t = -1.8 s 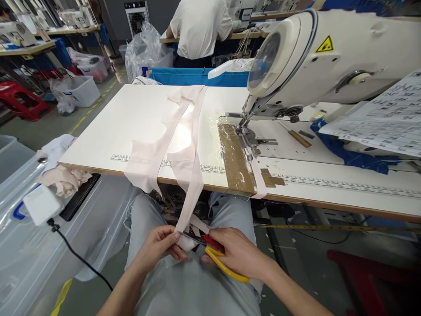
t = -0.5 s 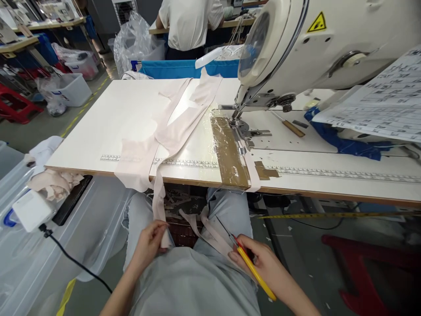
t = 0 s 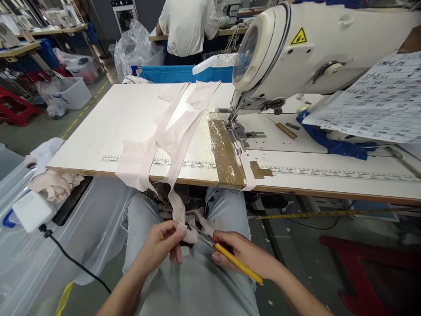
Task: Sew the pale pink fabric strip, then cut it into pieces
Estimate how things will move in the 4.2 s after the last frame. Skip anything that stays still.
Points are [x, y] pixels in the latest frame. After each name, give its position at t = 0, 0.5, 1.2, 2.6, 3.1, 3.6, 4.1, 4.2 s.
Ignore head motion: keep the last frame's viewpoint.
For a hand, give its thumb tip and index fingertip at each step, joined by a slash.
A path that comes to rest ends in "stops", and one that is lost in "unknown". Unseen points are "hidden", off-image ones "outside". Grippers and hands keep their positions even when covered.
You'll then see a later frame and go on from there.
yellow and red handled scissors: [219, 248] [212, 245] [215, 238] [291, 271] [209, 241] [204, 236] stops
pale pink fabric strip: [178, 154] [177, 154] [177, 158] [185, 169] [186, 171] stops
left hand: [187, 229]/[186, 240] [186, 225]/[185, 237] [205, 229]/[203, 237] [178, 229]/[180, 231] [174, 228]/[176, 235] stops
right hand: [210, 254]/[226, 252] [204, 252]/[224, 246] [205, 236]/[217, 240] [267, 268]/[270, 275] [200, 247]/[216, 241] [196, 247]/[214, 236] [196, 244]/[213, 236] [193, 244]/[212, 235]

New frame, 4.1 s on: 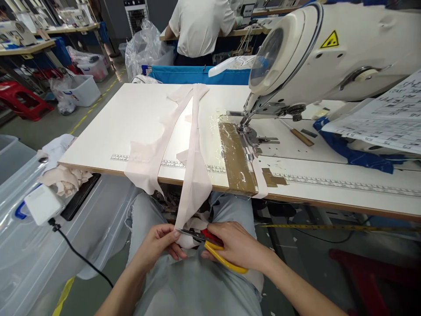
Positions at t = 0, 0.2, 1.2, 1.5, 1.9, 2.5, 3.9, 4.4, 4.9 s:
yellow and red handled scissors: [209, 243] [208, 242] [236, 262] [225, 253] [217, 250] [215, 251] hidden hidden hidden
pale pink fabric strip: [195, 176] [195, 175] [166, 165] [166, 165] [166, 166] [166, 166] [173, 147] [186, 160] [204, 170]
left hand: [183, 231]/[183, 241] [183, 230]/[183, 242] [185, 238]/[192, 236] [189, 230]/[188, 241] [188, 229]/[188, 239] [189, 227]/[186, 237] [172, 124]/[170, 123] [181, 166]/[178, 168] [184, 230]/[185, 236]
right hand: [202, 250]/[221, 243] [199, 250]/[219, 242] [223, 260]/[241, 268] [214, 256]/[227, 259] [207, 259]/[225, 254] [205, 257]/[228, 253] unknown

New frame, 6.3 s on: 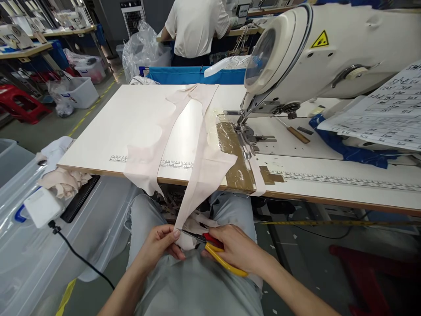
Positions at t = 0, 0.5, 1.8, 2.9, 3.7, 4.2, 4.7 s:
yellow and red handled scissors: [210, 245] [207, 244] [236, 279] [217, 252] [242, 259] [267, 273] [294, 288]
pale pink fabric strip: [208, 171] [207, 172] [166, 167] [172, 164] [170, 153] [180, 153] [188, 171]
left hand: [182, 230]/[183, 240] [181, 229]/[182, 237] [190, 252]/[187, 259] [189, 230]/[188, 239] [194, 176]/[193, 177] [187, 133]/[184, 140] [187, 231]/[185, 238]
right hand: [202, 252]/[223, 248] [200, 251]/[217, 247] [221, 280]/[242, 284] [206, 257]/[229, 253] [224, 249]/[234, 259] unknown

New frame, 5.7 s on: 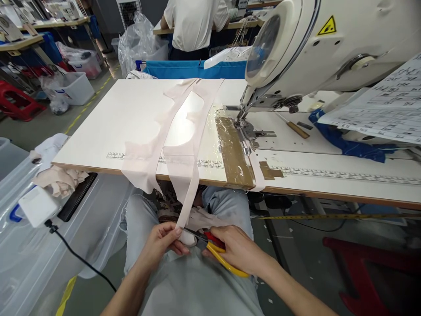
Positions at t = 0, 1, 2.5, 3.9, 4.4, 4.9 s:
yellow and red handled scissors: [212, 245] [232, 253] [221, 247] [295, 266] [266, 264] [241, 263]
pale pink fabric strip: [185, 167] [183, 162] [168, 160] [169, 157] [179, 162] [176, 163]
left hand: [183, 228]/[184, 237] [175, 197]/[176, 201] [193, 227]/[190, 239] [189, 126]/[188, 122] [182, 152]/[181, 161] [186, 231]/[187, 236]
right hand: [203, 250]/[223, 246] [220, 251]/[240, 256] [209, 253]/[230, 250] [267, 259]/[262, 255] unknown

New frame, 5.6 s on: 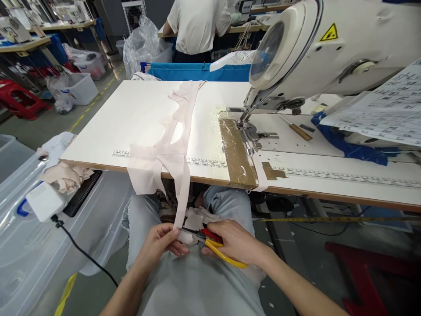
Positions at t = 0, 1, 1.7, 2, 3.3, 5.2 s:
yellow and red handled scissors: [210, 241] [207, 253] [258, 273] [242, 262] [221, 247] [296, 268]
pale pink fabric strip: [179, 162] [176, 164] [173, 166] [171, 158] [176, 157] [193, 160]
left hand: [182, 228]/[184, 238] [180, 247]/[183, 255] [167, 206]/[168, 212] [189, 250]/[195, 238] [195, 229]/[193, 237] [200, 219]/[199, 221]
right hand: [201, 248]/[220, 243] [196, 258]/[218, 259] [236, 268]/[260, 278] [226, 261]/[245, 270] [209, 253]/[231, 252] [276, 265]/[287, 280]

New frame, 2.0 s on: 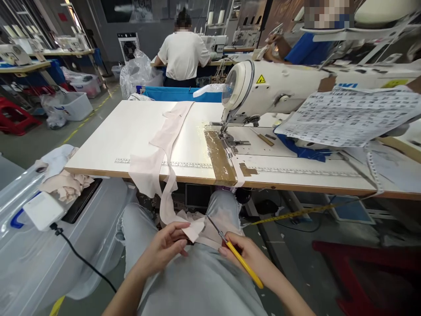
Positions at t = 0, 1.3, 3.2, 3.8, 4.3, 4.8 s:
yellow and red handled scissors: [230, 246] [213, 238] [273, 248] [216, 230] [214, 233] [212, 231]
pale pink fabric strip: [167, 162] [171, 162] [185, 164] [185, 170] [185, 169] [185, 164]
left hand: [186, 236]/[190, 230] [190, 220]/[188, 231] [194, 210]/[193, 215] [190, 215]/[190, 225] [189, 216]/[190, 227] [188, 215]/[188, 223]
right hand: [217, 246]/[234, 253] [203, 245]/[222, 241] [258, 247]/[269, 262] [209, 236]/[223, 233] [206, 238]/[224, 235] [205, 237]/[221, 236]

